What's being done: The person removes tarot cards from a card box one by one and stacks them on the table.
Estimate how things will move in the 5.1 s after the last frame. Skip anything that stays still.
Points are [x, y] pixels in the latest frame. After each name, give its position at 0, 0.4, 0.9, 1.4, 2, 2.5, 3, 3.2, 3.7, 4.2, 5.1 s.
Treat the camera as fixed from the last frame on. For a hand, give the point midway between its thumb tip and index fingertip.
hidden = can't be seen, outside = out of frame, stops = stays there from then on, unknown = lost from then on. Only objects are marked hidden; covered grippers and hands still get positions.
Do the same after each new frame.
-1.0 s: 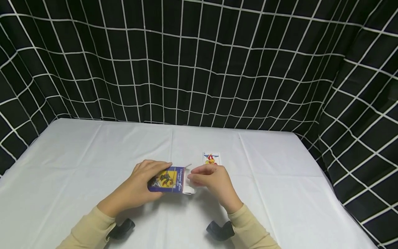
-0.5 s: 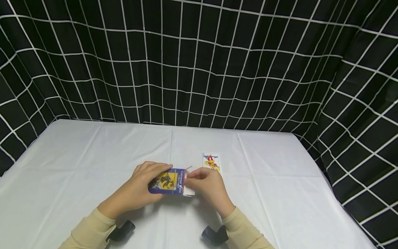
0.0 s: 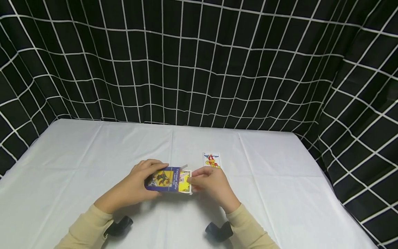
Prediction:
blue tarot card box: [163, 179] [160, 176] [159, 176] [156, 173] [155, 172] [155, 172] [155, 172] [156, 174] [156, 174] [156, 174] [159, 173]
yellow tarot card with red-robed figure: [185, 181] [186, 179] [189, 179] [200, 178] [211, 160] [215, 155] [212, 160] [212, 162] stops
left hand: [177, 174] [174, 171] [172, 171] [170, 168] [168, 167] [168, 168] [169, 169] [169, 169] [170, 169] [170, 170] [172, 167]
right hand: [200, 173] [205, 171] [211, 168] [224, 168] [231, 163] [230, 164] [227, 168] [227, 169] [228, 171] [228, 173] [231, 167]

